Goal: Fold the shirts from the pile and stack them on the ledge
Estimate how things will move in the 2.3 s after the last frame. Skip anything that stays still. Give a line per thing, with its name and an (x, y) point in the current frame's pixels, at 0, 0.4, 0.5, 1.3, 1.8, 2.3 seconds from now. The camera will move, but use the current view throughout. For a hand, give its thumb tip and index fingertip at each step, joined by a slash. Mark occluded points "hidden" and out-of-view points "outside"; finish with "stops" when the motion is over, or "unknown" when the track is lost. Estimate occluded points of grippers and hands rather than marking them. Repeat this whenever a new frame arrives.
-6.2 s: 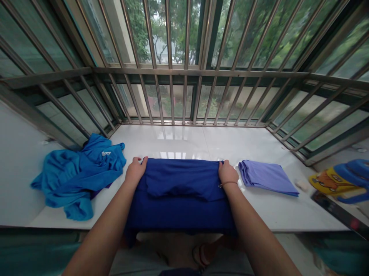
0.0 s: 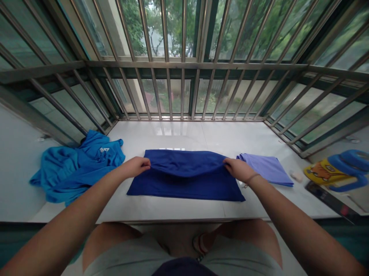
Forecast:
dark blue shirt: (186, 176) (186, 173) (186, 175) (185, 176) (186, 182) (186, 183)
left hand: (149, 167)/(148, 169) (146, 158)/(147, 160) unknown
right hand: (226, 165)/(224, 165) (230, 163)/(225, 161) (230, 178)/(224, 175) (239, 182)/(238, 184) (236, 169)/(236, 171) (229, 158)/(228, 158)

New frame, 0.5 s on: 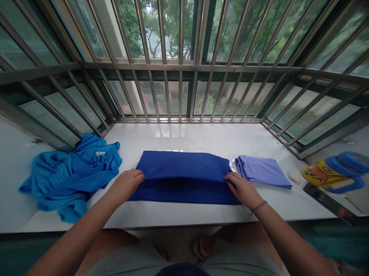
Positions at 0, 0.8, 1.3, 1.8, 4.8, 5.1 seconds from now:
dark blue shirt: (184, 178) (183, 179) (184, 186) (184, 187) (146, 188) (150, 195)
right hand: (228, 181)/(223, 178) (238, 185)/(237, 187) (234, 172)/(234, 174) (228, 160)/(227, 160) (129, 190)/(134, 188) (144, 173)/(146, 168)

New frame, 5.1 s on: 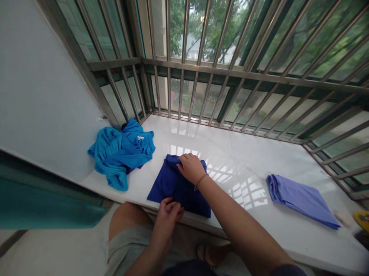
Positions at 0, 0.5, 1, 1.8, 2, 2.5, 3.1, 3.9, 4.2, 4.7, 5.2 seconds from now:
dark blue shirt: (180, 186) (180, 187) (178, 185) (183, 184) (183, 184) (194, 194) (200, 196) (309, 206) (301, 203) (305, 205) (305, 205)
left hand: (176, 201)/(171, 199) (170, 192)/(172, 192) (158, 190)/(157, 190) (179, 166)/(178, 158) (178, 166)/(176, 157) (171, 170)/(170, 162) (171, 171)/(169, 163) (170, 171)/(169, 164) (170, 171)/(169, 164) (167, 168)/(164, 160) (151, 161)/(148, 153)
right hand: (178, 165)/(179, 162) (174, 159)/(175, 160) (174, 155)/(177, 156) (196, 157)/(198, 161) (195, 157)/(198, 160) (211, 175)/(215, 180) (218, 189)/(224, 185) (320, 176)/(321, 169) (320, 176)/(334, 175) (245, 206)/(248, 195) (236, 215)/(235, 203)

